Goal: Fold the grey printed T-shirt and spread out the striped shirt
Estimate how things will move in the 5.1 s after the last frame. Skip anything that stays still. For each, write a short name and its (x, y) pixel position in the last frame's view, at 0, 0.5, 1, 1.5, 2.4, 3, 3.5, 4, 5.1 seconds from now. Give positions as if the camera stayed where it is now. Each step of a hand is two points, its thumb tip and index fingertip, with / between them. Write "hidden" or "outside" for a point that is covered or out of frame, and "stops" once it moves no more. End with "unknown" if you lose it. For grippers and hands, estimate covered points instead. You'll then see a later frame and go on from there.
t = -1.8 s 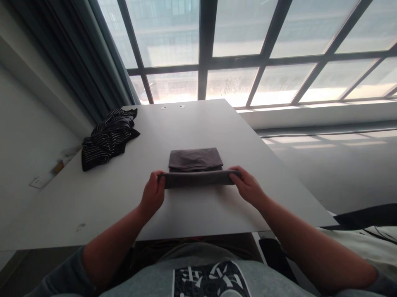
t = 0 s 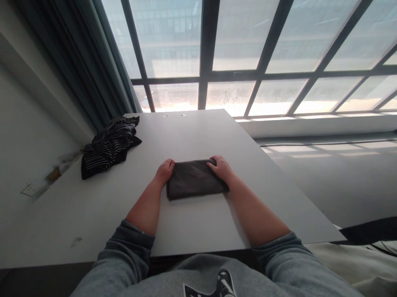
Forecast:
grey T-shirt: (195, 179) (195, 179) (190, 176) (188, 175) (191, 170) stops
left hand: (174, 162)/(175, 164) (174, 165)/(170, 166) (166, 160)/(164, 162) (162, 161)/(162, 160) (172, 167)/(171, 157) (167, 162)/(169, 157) (167, 162)/(165, 157) (180, 168)/(174, 160) (169, 161)/(165, 156)
right hand: (208, 164)/(209, 160) (211, 164)/(212, 158) (211, 164)/(212, 159) (208, 167)/(206, 165) (207, 166)/(209, 152) (207, 165)/(208, 152) (209, 162)/(211, 150) (196, 170)/(199, 160) (208, 161)/(209, 152)

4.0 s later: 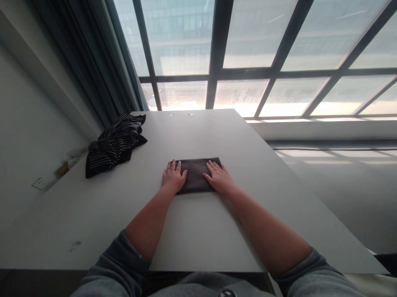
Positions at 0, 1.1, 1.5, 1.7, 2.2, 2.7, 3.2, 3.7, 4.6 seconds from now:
grey T-shirt: (195, 176) (197, 175) (197, 177) (197, 177) (198, 173) (198, 175) (193, 178) (192, 179) (205, 161)
left hand: (185, 171)/(180, 162) (175, 163)/(171, 157) (177, 163)/(180, 162) (176, 162)/(178, 162) (174, 161)/(168, 158) (175, 160)/(171, 160) (166, 161)/(168, 162) (168, 162)/(168, 164) (169, 163)/(169, 164)
right hand: (203, 174)/(206, 163) (217, 165)/(218, 155) (217, 162)/(217, 157) (218, 161)/(214, 160) (223, 159)/(222, 155) (219, 160)/(221, 156) (213, 172)/(208, 165) (210, 177)/(207, 168) (218, 152)/(216, 149)

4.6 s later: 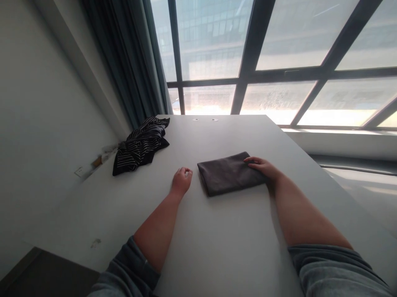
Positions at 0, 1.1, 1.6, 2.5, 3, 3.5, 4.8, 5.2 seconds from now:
grey T-shirt: (230, 173) hidden (282, 148) (281, 148) (278, 141) (272, 144) (281, 149) (281, 149)
left hand: (189, 171)/(189, 172) (191, 174)/(191, 175) (191, 175)/(192, 175) (194, 175)/(194, 175) (198, 177)/(199, 172) (198, 177)/(199, 173) (199, 177)/(199, 173) (196, 174)/(196, 170)

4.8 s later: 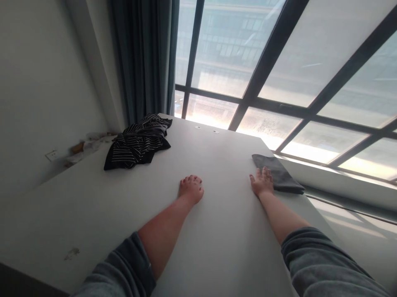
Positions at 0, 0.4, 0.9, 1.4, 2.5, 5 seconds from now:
black shirt with white stripes: (138, 142) (138, 142) (138, 142) (138, 140) (142, 144) (221, 195)
left hand: (200, 188)/(201, 183) (197, 184)/(197, 180) (187, 177)/(186, 172) (138, 164)/(131, 155) (154, 168)/(153, 167) (195, 191)/(196, 184)
right hand: (251, 175)/(259, 169) (227, 184)/(232, 178) (213, 205)/(213, 194) (218, 205)/(216, 195) (217, 204)/(214, 195) (292, 191)/(272, 185)

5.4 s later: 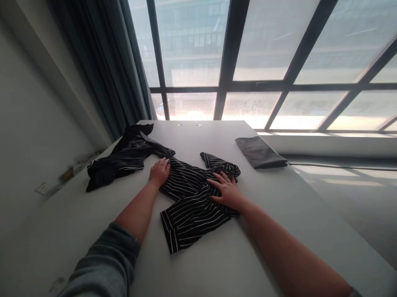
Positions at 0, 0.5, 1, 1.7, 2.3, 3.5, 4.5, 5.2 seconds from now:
black shirt with white stripes: (195, 195) (195, 194) (194, 194) (199, 196) (192, 192) (186, 188) stops
left hand: (169, 165)/(168, 160) (158, 153)/(155, 153) (191, 169)/(190, 167) (143, 186)/(147, 182) (186, 198)/(192, 192) (195, 206)/(197, 205) (187, 186)/(185, 185) (204, 206)/(203, 202)
right hand: (210, 198)/(206, 180) (209, 197)/(205, 181) (218, 185)/(214, 175) (265, 180)/(269, 186) (209, 224)/(207, 196) (221, 200)/(212, 196) (225, 188)/(222, 184) (207, 206)/(204, 200)

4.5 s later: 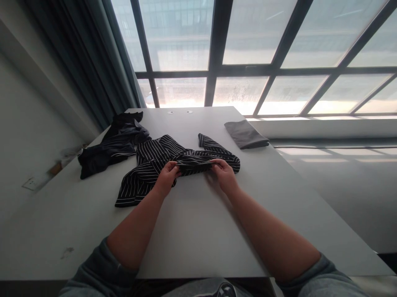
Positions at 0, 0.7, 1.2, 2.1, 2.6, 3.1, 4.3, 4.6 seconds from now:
left hand: (178, 165)/(177, 165) (195, 180)/(194, 178) (193, 182)/(194, 178) (183, 175)/(186, 173) (185, 172)/(187, 170) (186, 170)/(186, 168) (188, 177)/(186, 170) (187, 175)/(186, 174)
right hand: (213, 164)/(210, 162) (197, 179)/(194, 175) (199, 180)/(195, 180) (196, 179)/(203, 186) (199, 177)/(198, 173) (202, 174)/(199, 175) (199, 177)/(199, 177) (201, 174)/(201, 176)

